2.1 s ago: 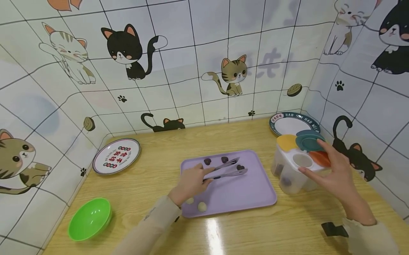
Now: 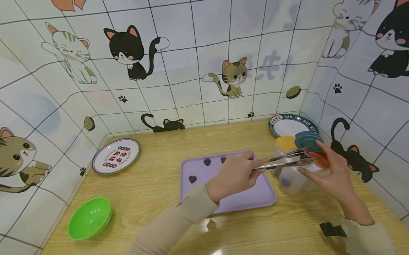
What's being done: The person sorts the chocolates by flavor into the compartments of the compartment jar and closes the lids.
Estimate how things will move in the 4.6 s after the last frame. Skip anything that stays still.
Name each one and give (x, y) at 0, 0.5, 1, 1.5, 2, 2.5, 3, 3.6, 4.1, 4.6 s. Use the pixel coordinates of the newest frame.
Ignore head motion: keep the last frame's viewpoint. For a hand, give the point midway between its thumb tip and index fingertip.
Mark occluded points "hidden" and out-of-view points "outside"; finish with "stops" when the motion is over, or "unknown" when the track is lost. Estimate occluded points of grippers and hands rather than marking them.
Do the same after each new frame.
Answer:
metal tongs: (276, 163) (271, 161) (206, 162) (207, 167) (207, 168) (207, 167) (206, 168) (206, 170) (229, 157) (271, 160)
dark chocolate: (223, 160) (223, 160) (223, 160) (223, 160) (223, 160) (223, 160) (226, 162) (226, 163) (255, 147) (302, 155)
left hand: (269, 165) (263, 165) (207, 165) (209, 170) (209, 171) (209, 170) (208, 172) (207, 173) (227, 161) (266, 162)

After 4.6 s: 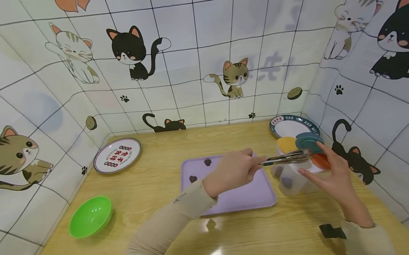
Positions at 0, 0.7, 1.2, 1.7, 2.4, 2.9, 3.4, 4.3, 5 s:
metal tongs: (272, 161) (214, 163) (166, 189) (169, 188) (179, 176) (235, 157) (268, 161) (220, 156) (188, 170)
dark chocolate: (193, 179) (193, 179) (193, 179) (191, 175) (202, 162) (265, 145) (300, 155) hidden hidden
left hand: (266, 163) (214, 166) (168, 191) (169, 191) (180, 180) (232, 161) (264, 163) (221, 159) (190, 173)

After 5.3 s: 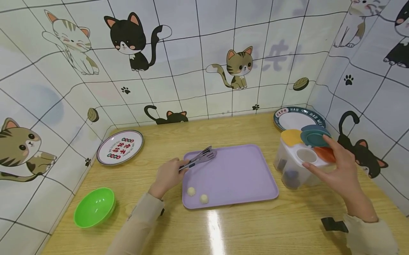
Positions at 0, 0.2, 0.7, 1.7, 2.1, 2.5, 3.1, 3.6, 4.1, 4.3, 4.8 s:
metal tongs: (189, 164) (189, 164) (191, 159) (267, 154) (274, 158) (271, 156) (175, 158) (151, 174) (149, 182) stops
dark chocolate: (209, 154) (209, 153) (212, 147) (302, 146) (309, 151) hidden hidden hidden hidden hidden hidden
left hand: (192, 167) (191, 167) (192, 162) (265, 157) (273, 161) (265, 159) (177, 161) (152, 177) (149, 185) (150, 187) (152, 190)

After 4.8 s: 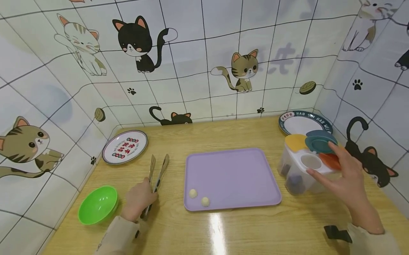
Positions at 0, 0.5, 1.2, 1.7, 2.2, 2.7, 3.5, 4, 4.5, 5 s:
left hand: (154, 190) (207, 159) (310, 153) (310, 153) (308, 162) (312, 161) (312, 162) (313, 163) (326, 177) (305, 161)
right hand: (321, 158) (322, 157) (322, 157) (323, 157) (316, 164) (316, 165) (315, 164) (316, 163) (331, 157) (331, 171)

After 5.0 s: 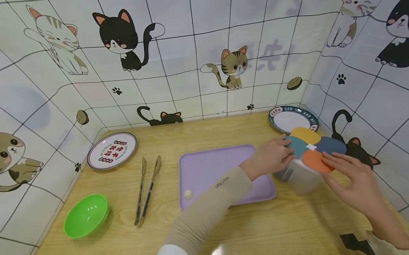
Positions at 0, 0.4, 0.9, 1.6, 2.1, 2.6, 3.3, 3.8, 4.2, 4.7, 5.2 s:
left hand: (298, 155) (301, 156) (302, 155) (305, 155) (304, 154) (259, 154) (143, 210) (146, 202) (140, 197) (143, 188) (147, 197)
right hand: (323, 164) (313, 172) (315, 171) (335, 142) (323, 160) (317, 161) stops

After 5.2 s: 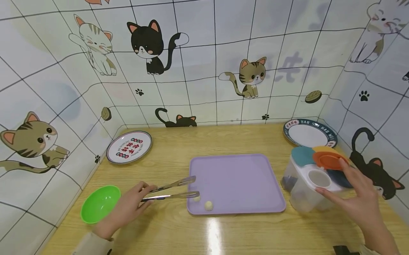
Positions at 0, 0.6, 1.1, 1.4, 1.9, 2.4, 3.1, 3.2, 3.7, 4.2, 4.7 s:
metal tongs: (158, 193) (163, 195) (163, 197) (163, 198) (176, 184) (255, 164) (283, 167) (282, 167) (222, 179) (174, 200) (177, 203)
white chocolate: (196, 198) (196, 196) (197, 195) (198, 196) (210, 181) (295, 163) (303, 193) (304, 198) stops
left hand: (158, 194) (163, 196) (164, 199) (164, 200) (177, 186) (250, 166) (275, 169) (274, 168) (219, 180) (176, 202) (177, 206)

